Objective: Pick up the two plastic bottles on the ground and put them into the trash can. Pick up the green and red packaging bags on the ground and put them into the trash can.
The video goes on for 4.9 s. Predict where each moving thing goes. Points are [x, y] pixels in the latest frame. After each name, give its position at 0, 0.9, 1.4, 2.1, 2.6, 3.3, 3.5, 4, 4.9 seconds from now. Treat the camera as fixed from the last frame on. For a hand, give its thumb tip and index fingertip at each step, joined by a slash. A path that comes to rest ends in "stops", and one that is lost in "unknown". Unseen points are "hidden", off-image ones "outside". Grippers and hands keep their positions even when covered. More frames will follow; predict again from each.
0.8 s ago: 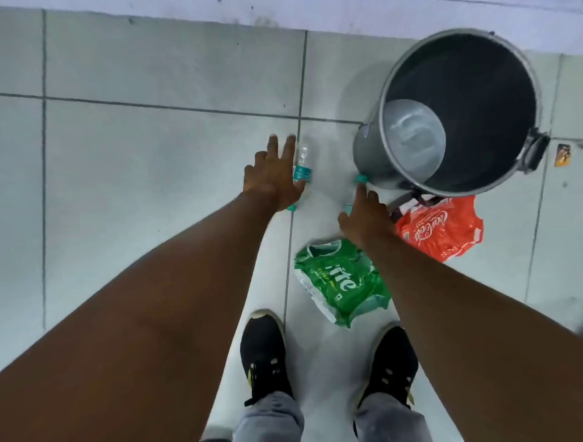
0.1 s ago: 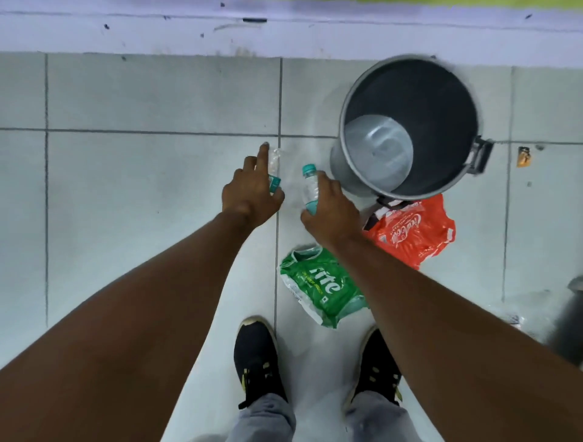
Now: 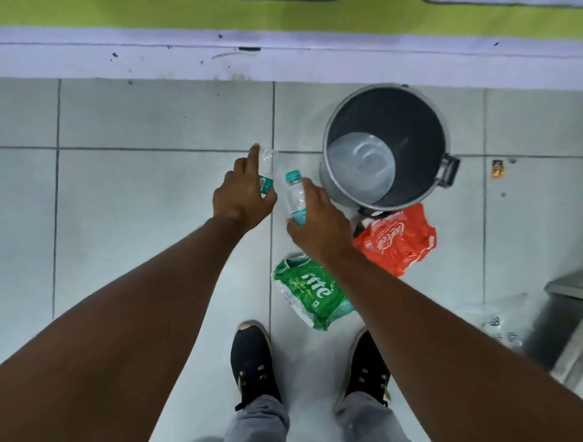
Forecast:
small clear plastic bottle with teal label: [265, 180] [347, 123] [355, 143] [355, 143] [355, 143] [355, 143] [355, 143] hidden hidden
small clear plastic bottle with teal label: [297, 205] [363, 166] [363, 166] [363, 166] [363, 166] [363, 166] [363, 166] hidden hidden
green Sprite packaging bag: [312, 290] [312, 290] [312, 290] [312, 290] [326, 282] [342, 273] [358, 249] [452, 123] [404, 181]
red Coca-Cola packaging bag: [396, 239] [396, 239] [396, 239] [396, 239] [394, 242] [396, 259] [436, 248] outside [454, 107]
left hand: [277, 190]/[254, 146] [387, 133]/[367, 67] [421, 161]/[410, 88] [340, 291]/[328, 239] [348, 310]/[329, 252] [328, 285]/[329, 252] [342, 269]/[339, 221] [430, 140]/[418, 75] [354, 114]/[331, 48]
right hand: [289, 217]/[307, 176] [439, 163]/[468, 117] [478, 169]/[508, 117] [384, 281]/[404, 238] [375, 264]/[404, 206] [399, 261]/[399, 241] [437, 249]/[446, 223] outside [476, 113]/[495, 74]

